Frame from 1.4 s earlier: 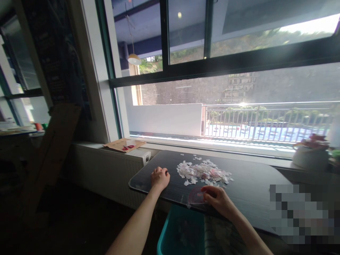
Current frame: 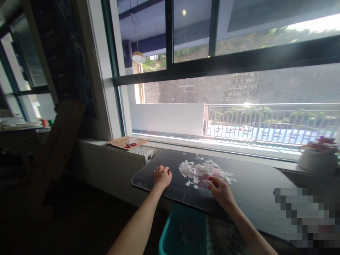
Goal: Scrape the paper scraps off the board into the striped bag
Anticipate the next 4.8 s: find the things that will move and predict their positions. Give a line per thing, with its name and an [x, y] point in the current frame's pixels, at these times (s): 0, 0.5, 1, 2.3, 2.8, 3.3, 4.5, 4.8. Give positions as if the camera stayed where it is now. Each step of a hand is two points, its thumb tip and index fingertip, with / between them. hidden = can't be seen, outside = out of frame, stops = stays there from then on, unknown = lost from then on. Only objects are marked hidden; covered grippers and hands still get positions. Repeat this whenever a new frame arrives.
pink transparent protractor: [205, 182] [206, 182] [206, 181] [212, 185] [218, 186] [216, 187] [230, 207] [226, 197]
right hand: [211, 183]/[207, 180] [213, 183]/[209, 180] [211, 181]/[208, 178] [219, 187]/[215, 183] [226, 188]/[223, 185] [222, 189]/[219, 186] [238, 203]/[230, 200] [233, 196]/[227, 192]

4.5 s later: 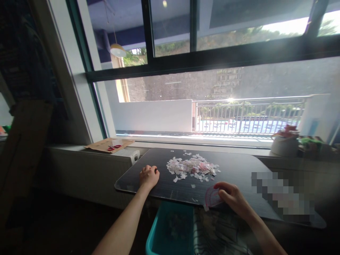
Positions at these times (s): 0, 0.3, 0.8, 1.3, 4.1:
pink transparent protractor: [214, 197] [211, 188] [202, 186] [196, 190] [191, 180]
right hand: [220, 192]/[214, 190] [217, 186]/[211, 184] [208, 184]/[204, 181] [203, 188]/[200, 186] [198, 181]/[193, 176]

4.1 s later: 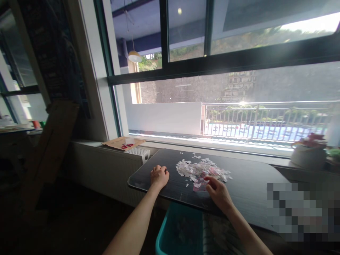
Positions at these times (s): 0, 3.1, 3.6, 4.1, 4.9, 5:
pink transparent protractor: [201, 183] [210, 178] [204, 185] [230, 198] [234, 200] [233, 204]
white paper scrap: hidden [198, 190] [198, 190] [221, 207] stops
right hand: [208, 185]/[204, 180] [216, 181]/[213, 177] [213, 185]/[209, 181] [238, 198]/[233, 193] [244, 205]/[239, 199] [242, 207]/[238, 200]

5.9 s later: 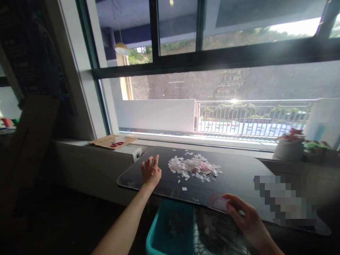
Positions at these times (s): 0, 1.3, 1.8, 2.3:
pink transparent protractor: [218, 203] [210, 180] [215, 181] [215, 183]
left hand: [156, 167]/[158, 157] [166, 170]/[165, 170] [187, 188]/[186, 190] [185, 186]/[187, 187]
right hand: [227, 203]/[222, 198] [217, 181]/[214, 178] [222, 182]/[218, 180] [221, 182]/[218, 180]

